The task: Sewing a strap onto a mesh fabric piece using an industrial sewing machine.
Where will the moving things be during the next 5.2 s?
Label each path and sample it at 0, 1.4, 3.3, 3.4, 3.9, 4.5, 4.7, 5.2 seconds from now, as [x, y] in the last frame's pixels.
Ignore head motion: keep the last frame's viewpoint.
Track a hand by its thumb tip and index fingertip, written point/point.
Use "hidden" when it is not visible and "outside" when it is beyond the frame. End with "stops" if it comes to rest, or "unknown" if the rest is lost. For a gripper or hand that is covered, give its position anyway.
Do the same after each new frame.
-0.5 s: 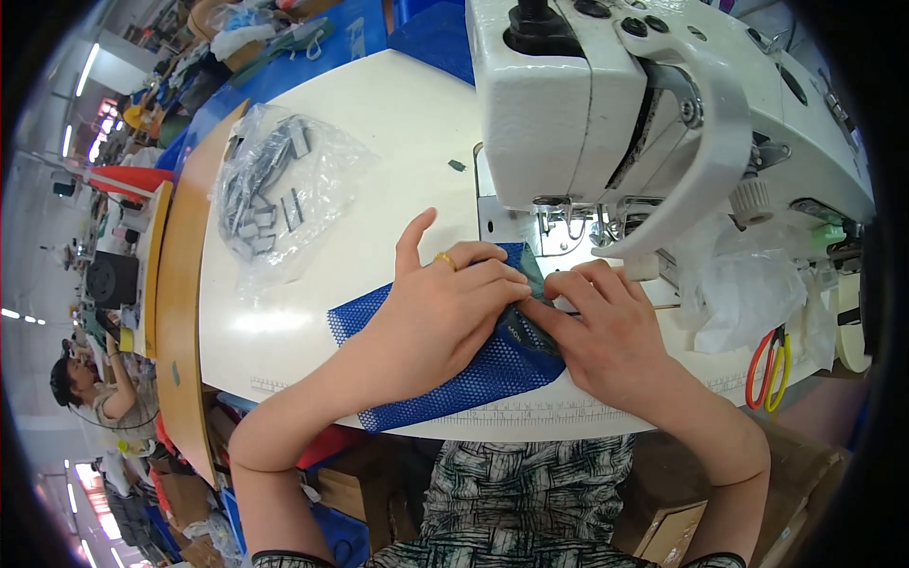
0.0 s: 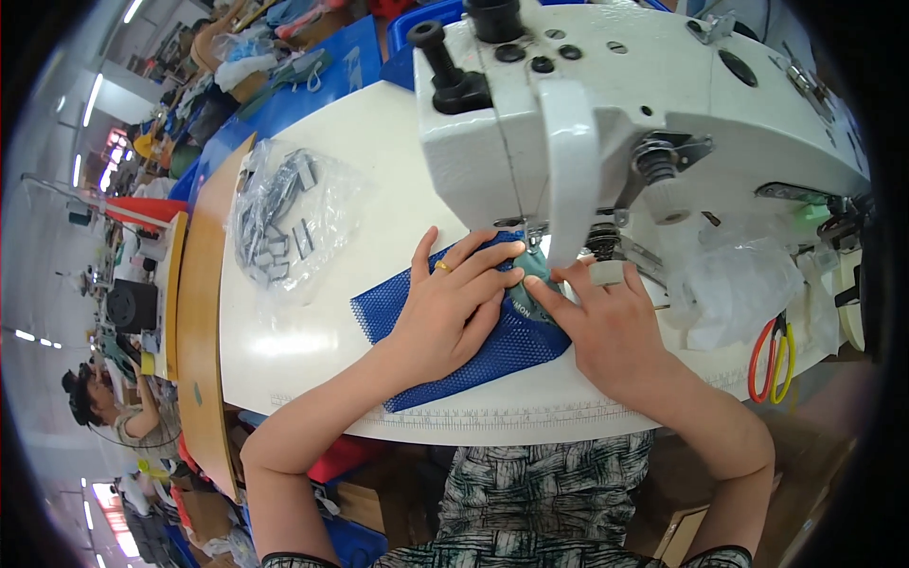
blue mesh fabric piece with green trim: [490, 345] [421, 270] [418, 265] [416, 265] [432, 279] stops
left hand: [493, 300]/[514, 279] [530, 311]/[536, 270] [541, 297]/[524, 297] [547, 267]/[525, 279] [552, 262]/[537, 269] [546, 277]/[530, 277] [551, 265]/[530, 286] [552, 272]/[533, 292]
right hand: [572, 318]/[543, 284] [594, 303]/[570, 264] [565, 325]/[553, 309] [559, 318]/[553, 302] [550, 340]/[534, 316] [553, 339]/[539, 311] [553, 341]/[538, 313] [584, 308]/[572, 275]

